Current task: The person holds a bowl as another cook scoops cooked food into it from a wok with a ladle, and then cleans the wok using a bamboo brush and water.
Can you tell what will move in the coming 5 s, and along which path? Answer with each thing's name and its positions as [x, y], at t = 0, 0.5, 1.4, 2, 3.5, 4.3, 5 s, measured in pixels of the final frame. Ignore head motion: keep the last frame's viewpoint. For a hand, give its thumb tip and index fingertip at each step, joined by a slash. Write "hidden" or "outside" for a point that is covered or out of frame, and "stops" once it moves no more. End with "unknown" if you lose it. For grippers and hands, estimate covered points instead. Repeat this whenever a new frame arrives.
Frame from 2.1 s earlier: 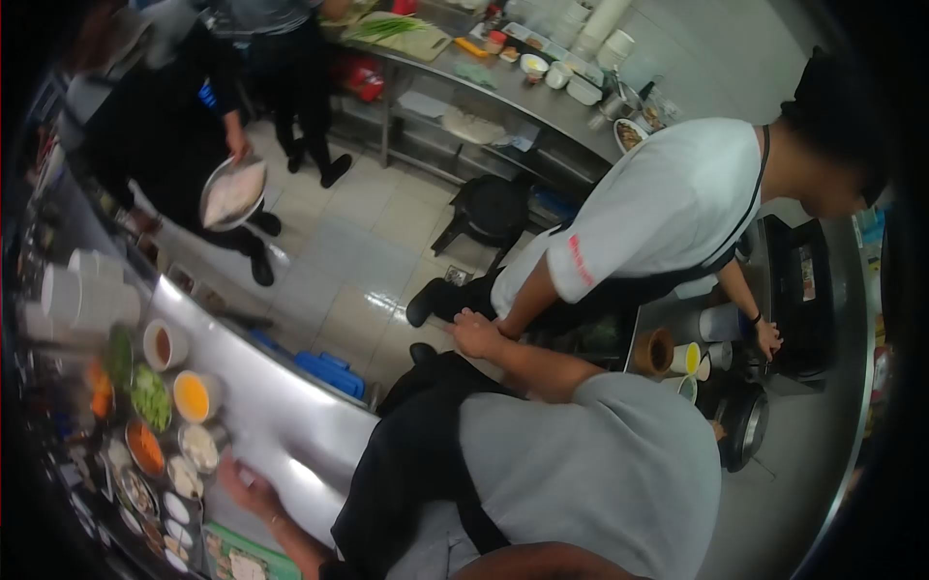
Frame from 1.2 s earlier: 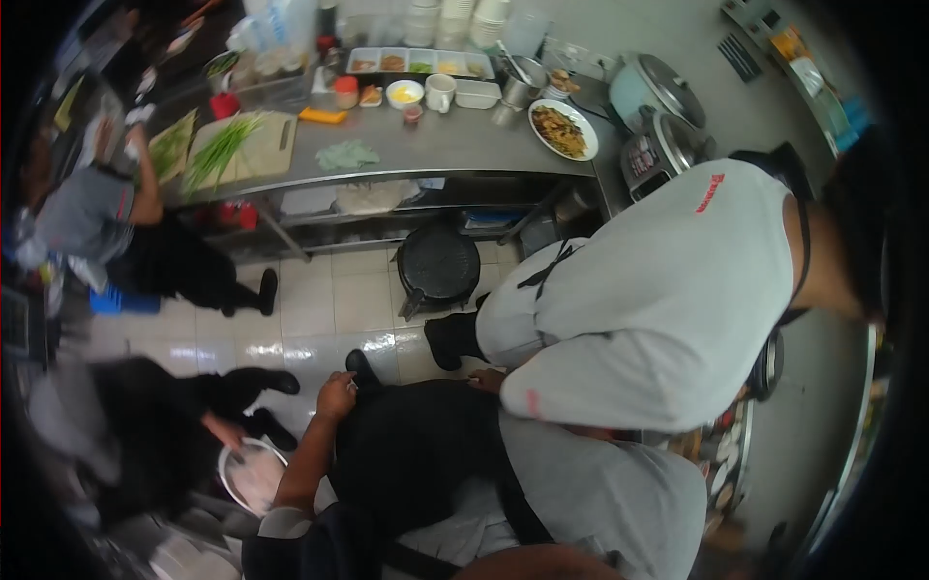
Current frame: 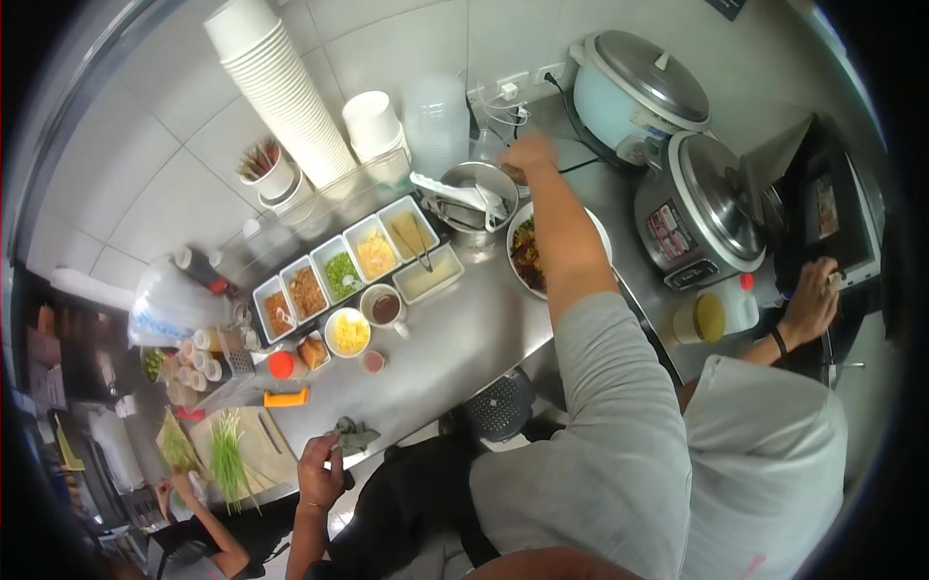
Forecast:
small white bowl: hidden hidden [531, 177] [490, 125] outside outside outside
small clear cup with brown contents: [515, 168] [523, 177] [587, 175] [538, 156] [601, 570] hidden hidden
left hand: [338, 457]/[339, 442] [379, 362]/[389, 345] [518, 163]/[510, 159] [464, 121]/[455, 120] outside outside outside
right hand: [502, 157]/[525, 139] [523, 172]/[526, 167] [573, 184]/[584, 163] [531, 166]/[537, 158] outside outside outside

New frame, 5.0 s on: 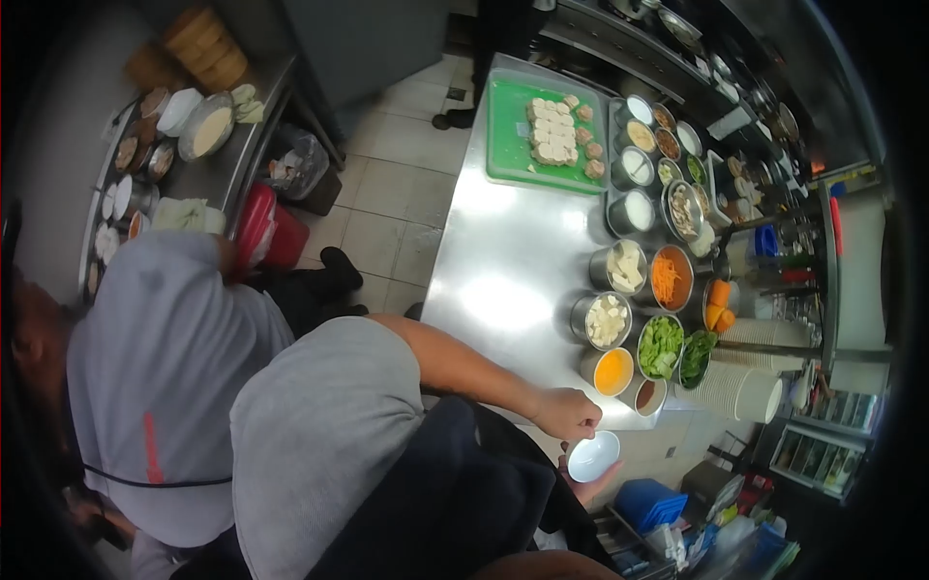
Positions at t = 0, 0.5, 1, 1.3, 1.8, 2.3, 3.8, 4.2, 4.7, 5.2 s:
small white bowl: [592, 457] [574, 455] [567, 469] [555, 485] [581, 453] [544, 259] [547, 194] [490, 197] [474, 220] [471, 202]
green tray of tofu and meatballs: [547, 132] [547, 132] [547, 132] [547, 132] [547, 132] [547, 132] [547, 132] [547, 132] [535, 179] [537, 215]
left hand: [589, 436]/[584, 431] [580, 431]/[573, 426] [561, 465]/[554, 459] [536, 487]/[532, 479] [532, 428]/[532, 420] [514, 25]/[513, 18] [493, 53]/[493, 50] [549, 69]/[542, 67] [556, 124]/[543, 119] [565, 135]/[560, 134]
right hand: [621, 461]/[594, 438] [605, 466]/[581, 438] [593, 487]/[578, 457] [576, 505]/[572, 476] [604, 478]/[602, 442] [581, 284]/[568, 252] [568, 219]/[571, 204] [496, 226]/[513, 213] [473, 250]/[495, 238] [475, 225]/[494, 213]

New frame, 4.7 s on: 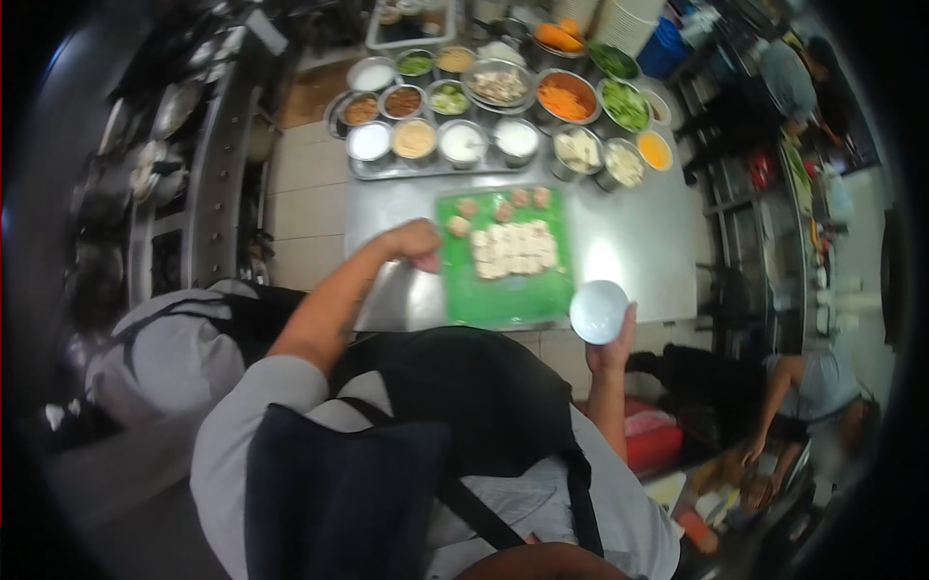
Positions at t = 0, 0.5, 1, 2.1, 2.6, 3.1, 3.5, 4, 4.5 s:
small white bowl: [599, 312] [598, 322] [584, 319] [560, 313] [501, 281] [477, 264] [403, 199] [301, 50] outside
green tray of tofu and meatballs: [507, 255] [557, 249] stops
left hand: [437, 245]/[430, 260] [472, 238]/[463, 242] unknown
right hand: [634, 308]/[608, 289] [630, 315]/[600, 299] [622, 311]/[599, 292] [596, 313]/[575, 290] [533, 272]/[509, 258] [509, 250]/[486, 240] [421, 183]/[413, 175] [310, 35]/[310, 46] outside

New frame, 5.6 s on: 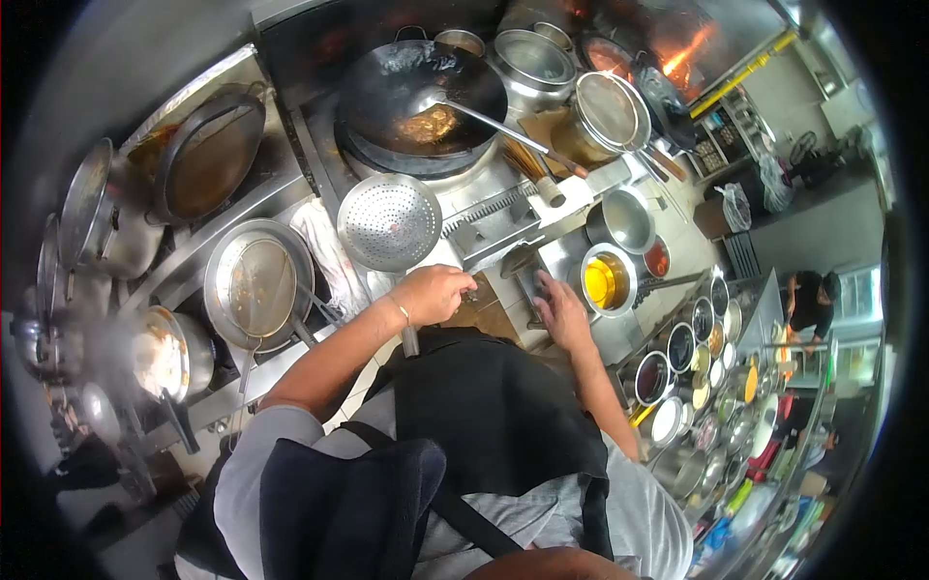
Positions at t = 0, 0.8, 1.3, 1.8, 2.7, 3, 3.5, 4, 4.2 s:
long metal ladle: [493, 126] [496, 96] [488, 112] [475, 126] [500, 117] [516, 147] [532, 99] [484, 111] [487, 121]
left hand: [454, 294]/[470, 291] [464, 211]/[465, 192] [484, 183]/[471, 145] unknown
right hand: [538, 303]/[545, 274] [529, 134]/[518, 109] [536, 148]/[521, 122] [526, 152]/[508, 128] [553, 168]/[538, 138] [588, 182]/[561, 152] [581, 160]/[570, 124] [512, 138]/[499, 117] [537, 148]/[515, 125]

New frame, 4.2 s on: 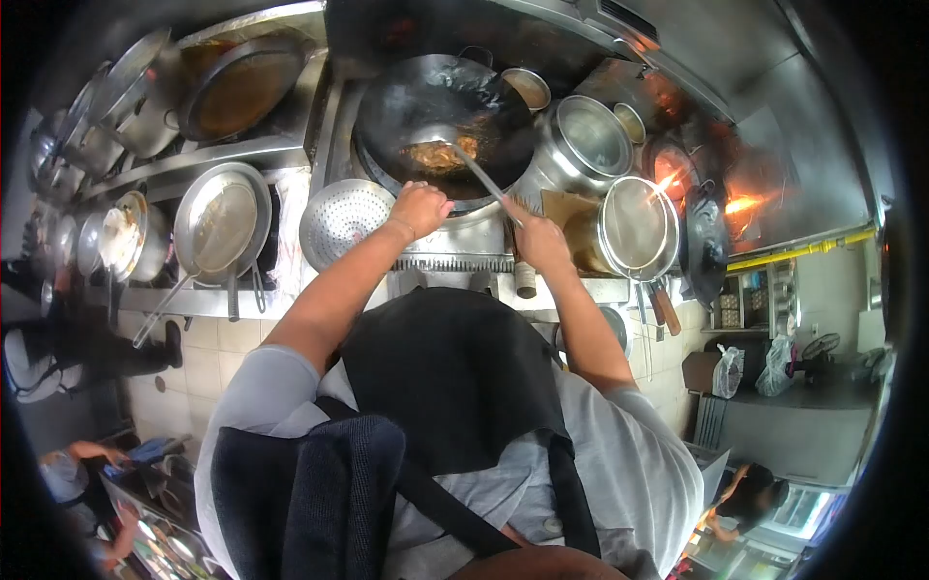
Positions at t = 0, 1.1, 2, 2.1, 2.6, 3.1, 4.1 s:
left hand: [450, 205]/[437, 206] [451, 207]/[438, 208] [451, 207]/[438, 209] [451, 207]/[437, 209] [451, 205]/[437, 208] [447, 224]/[432, 226] [446, 208]/[434, 211]
right hand: [520, 232]/[510, 197] [514, 222]/[516, 191] [512, 251]/[508, 215] [517, 238]/[518, 204] [517, 253]/[510, 216] [520, 272]/[514, 233] [515, 256]/[510, 216]

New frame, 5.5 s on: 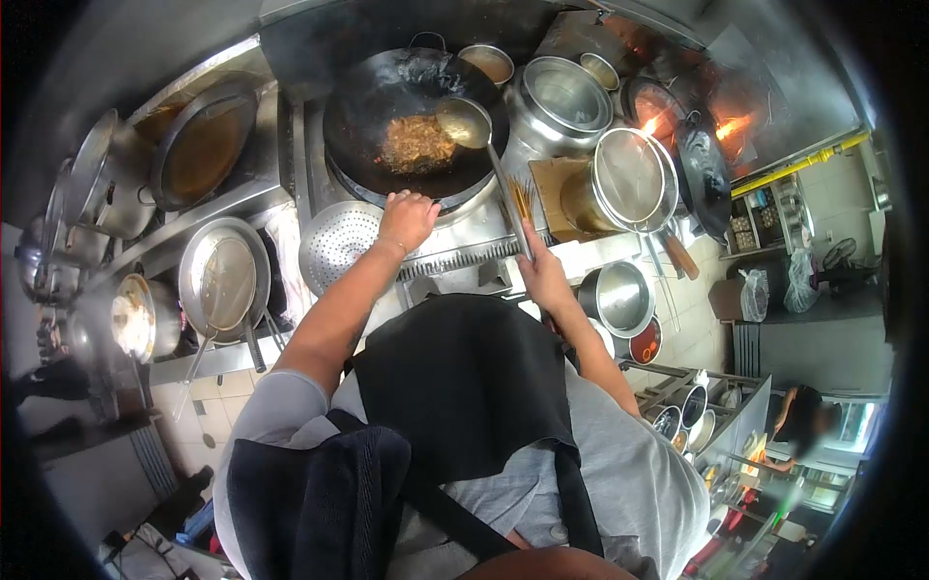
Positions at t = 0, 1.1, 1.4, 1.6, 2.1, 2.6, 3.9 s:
long metal ladle: [502, 184] [483, 212] [484, 182] [513, 159] [467, 155] [479, 177] [639, 491]
large black wok with stir-fry: [415, 126] [395, 151] [400, 154] [398, 140] [403, 133] [403, 126] [539, 279]
left hand: [437, 207]/[425, 211] [432, 228]/[417, 233] [427, 259]/[414, 260] [428, 229]/[415, 232] [434, 209]/[423, 212] [435, 210]/[424, 215] [515, 419]/[535, 413]
right hand: [524, 255]/[529, 216] [557, 275]/[532, 231] [533, 257]/[523, 217] [549, 244]/[547, 202] [500, 221]/[499, 183] [492, 261]/[505, 222] [600, 514]/[622, 506]

